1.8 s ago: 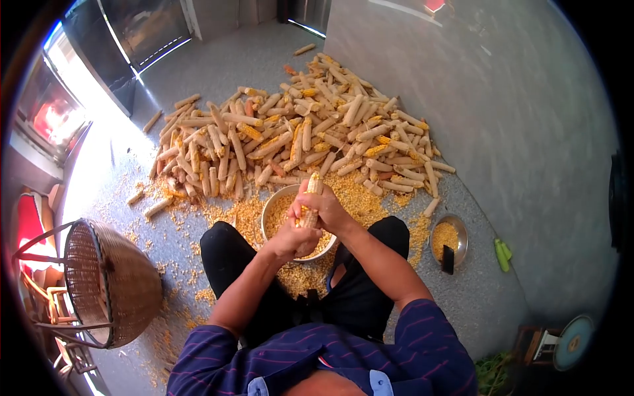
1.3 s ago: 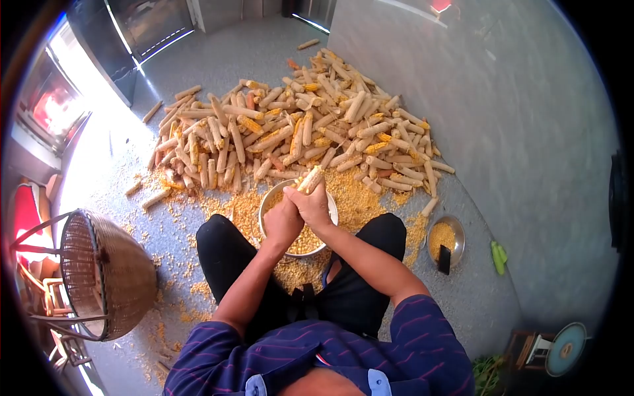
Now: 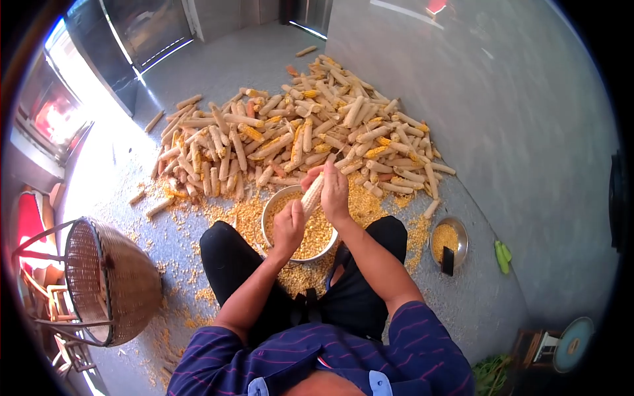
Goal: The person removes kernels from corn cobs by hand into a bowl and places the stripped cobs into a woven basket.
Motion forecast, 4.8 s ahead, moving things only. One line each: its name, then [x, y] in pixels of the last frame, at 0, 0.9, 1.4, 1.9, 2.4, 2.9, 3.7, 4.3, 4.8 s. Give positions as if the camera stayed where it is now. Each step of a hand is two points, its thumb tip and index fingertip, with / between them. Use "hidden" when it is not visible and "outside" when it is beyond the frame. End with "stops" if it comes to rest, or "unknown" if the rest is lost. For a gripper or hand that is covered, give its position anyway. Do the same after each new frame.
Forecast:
corn cob with few yellow kernels: [311, 197] [315, 196] [217, 203] hidden hidden hidden hidden hidden hidden
thick corn cob with a patch of yellow kernels: hidden hidden hidden hidden [227, 191] [254, 191] [284, 207] [282, 188] [281, 188]
left hand: [298, 202]/[299, 206] [309, 209]/[299, 193] [210, 227]/[214, 236] [116, 238]/[117, 233] [236, 187]/[227, 186] [232, 189]/[231, 198] [269, 167]/[278, 175] [281, 173]/[270, 164] [283, 173]/[268, 166]
right hand: [327, 164]/[311, 169] [361, 154]/[351, 152] [334, 163]/[332, 152] [316, 176]/[308, 172] [317, 179]/[310, 179] [272, 192]/[271, 174] [295, 192]/[279, 203] [280, 205]/[281, 198] [289, 202]/[294, 191]

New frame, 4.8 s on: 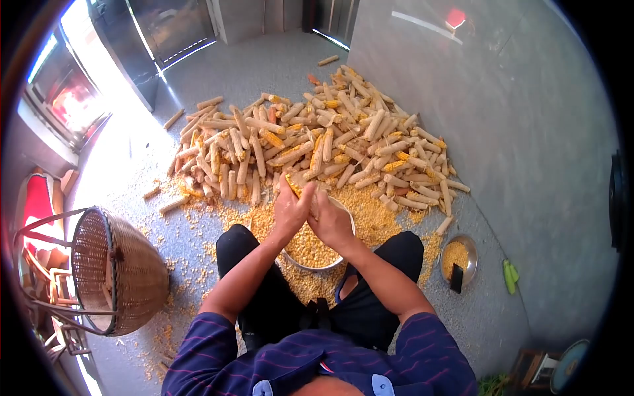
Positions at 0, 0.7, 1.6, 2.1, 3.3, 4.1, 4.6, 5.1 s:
thick corn cob with a patch of yellow kernels: [302, 196] [307, 200] [307, 207] [305, 211] hidden hidden hidden hidden
pale, nearly bare corn cob: hidden hidden hidden hidden hidden [256, 171] [300, 187] [316, 207]
left hand: [306, 182]/[290, 174] [293, 172]/[296, 181] [280, 171]/[299, 183] [283, 170]/[299, 181] [157, 213]/[161, 212] [244, 177]/[251, 171] [287, 198]/[307, 211] [305, 214]/[322, 227]
right hand: [310, 211]/[315, 201] [311, 219]/[316, 204] [315, 202]/[303, 212] [310, 211]/[306, 202] [298, 221]/[291, 225] [322, 199]/[316, 195] [309, 179]/[317, 158] [335, 186]/[330, 191]

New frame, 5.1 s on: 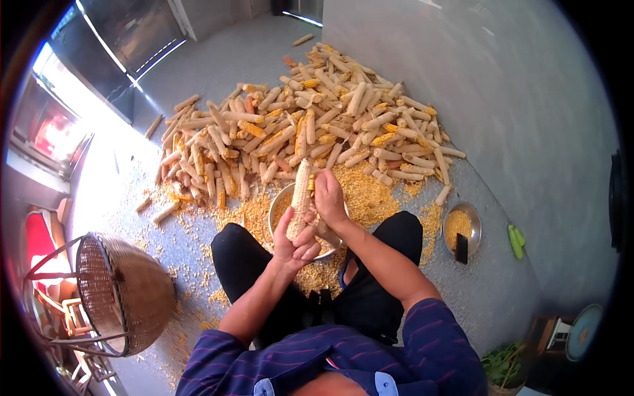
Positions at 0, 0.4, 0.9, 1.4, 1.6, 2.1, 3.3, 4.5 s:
pale, nearly bare corn cob: [299, 198] [298, 200] [283, 194] [249, 206] [301, 208] [301, 217] hidden hidden
pale corn cob with a husk strand: [327, 232] [327, 232] [327, 232] [324, 205] [320, 201] [317, 219] hidden hidden
long corn cob half covered in yellow kernels: [301, 137] [301, 137] [301, 137] [301, 137] [301, 137] [301, 137] [301, 137] [280, 194]
left hand: [289, 207]/[307, 219] [287, 210]/[304, 221] [268, 206]/[286, 218] [284, 206]/[283, 201] [314, 222]/[314, 215] [316, 236]/[323, 221] [211, 162]/[217, 156] [267, 167]/[268, 172]
right hand: [317, 173]/[313, 178] [305, 181]/[307, 187] [302, 190]/[290, 186] [326, 170]/[307, 172] [325, 170]/[318, 170] [320, 164]/[320, 169] [316, 158]/[315, 157] [285, 211]/[294, 206]

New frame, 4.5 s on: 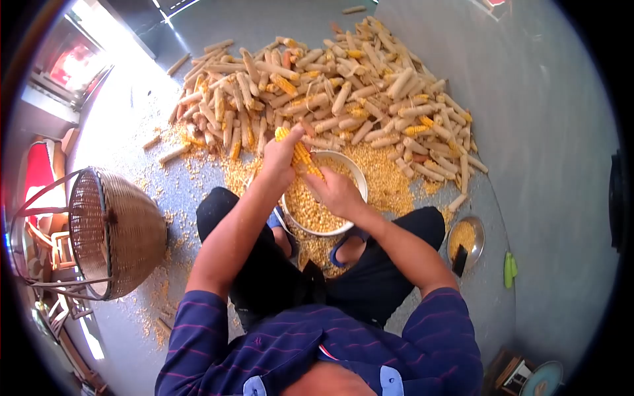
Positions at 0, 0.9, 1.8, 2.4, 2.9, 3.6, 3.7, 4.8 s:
long corn cob half covered in yellow kernels: [301, 158] [304, 169] [312, 184] [331, 173] [329, 173] [328, 174] [327, 172] [327, 165]
left hand: [299, 129]/[299, 134] [299, 144]/[300, 140] [301, 138]/[313, 151] [310, 145]/[318, 154] [320, 149]/[320, 159] [301, 142]/[312, 150] [303, 141]/[314, 150] [312, 145]/[316, 148]
right hand: [309, 181]/[319, 177] [321, 173]/[317, 186] [316, 179]/[311, 194] [343, 162]/[326, 184] [337, 164]/[322, 190] [339, 165]/[319, 186] [333, 167]/[319, 189] [336, 165]/[318, 179]

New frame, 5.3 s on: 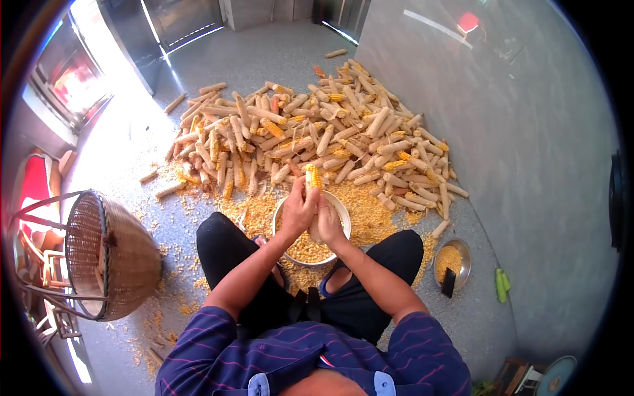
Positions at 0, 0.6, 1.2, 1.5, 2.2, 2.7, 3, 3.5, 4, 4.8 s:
long corn cob half covered in yellow kernels: [314, 202] [304, 208] [305, 209] [313, 217] [312, 218] [309, 219] [307, 222] [305, 217] [306, 215] [310, 205]
left hand: [309, 185]/[310, 180] [285, 172]/[296, 183] [288, 175]/[309, 183] [294, 180]/[317, 188] [297, 179]/[313, 186] [289, 176]/[303, 184] [290, 179]/[304, 187] [281, 174]/[297, 182] [282, 172]/[296, 176] [312, 186]/[317, 180]
right hand: [322, 198]/[308, 198] [307, 208]/[303, 218] [302, 203]/[304, 197] [313, 196]/[309, 204] [317, 191]/[303, 206] [313, 198]/[303, 200] [304, 204]/[302, 212] [315, 202]/[303, 208] [306, 209]/[297, 214] [304, 208]/[303, 203]

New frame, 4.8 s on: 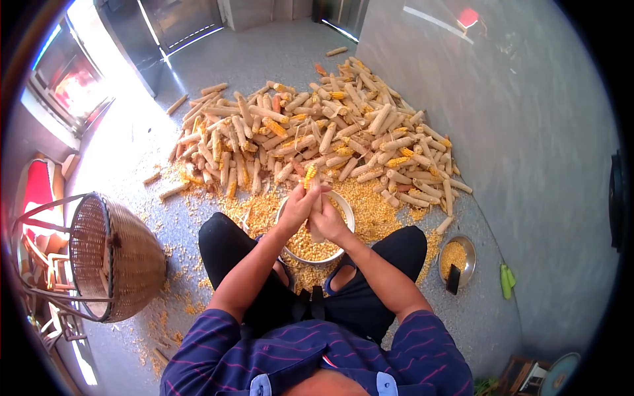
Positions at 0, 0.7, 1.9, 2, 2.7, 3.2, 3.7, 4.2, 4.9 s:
long corn cob half covered in yellow kernels: [313, 203] [313, 217] [312, 225] [314, 225] [315, 218] [292, 185] [266, 194] [83, 245] hidden
left hand: [315, 184]/[319, 178] [324, 193]/[328, 194] [320, 194]/[325, 208] [318, 193]/[327, 211] [314, 189]/[328, 206] [299, 181]/[304, 184] [259, 197]/[268, 195] [81, 248]/[91, 235] [235, 189]/[226, 191]
right hand: [307, 206]/[306, 201] [330, 183]/[322, 177] [330, 190]/[324, 192] [331, 189]/[324, 191] [343, 182]/[331, 178] [301, 215]/[300, 213] [301, 204]/[292, 232] [296, 217]/[287, 217] [305, 223]/[300, 224]

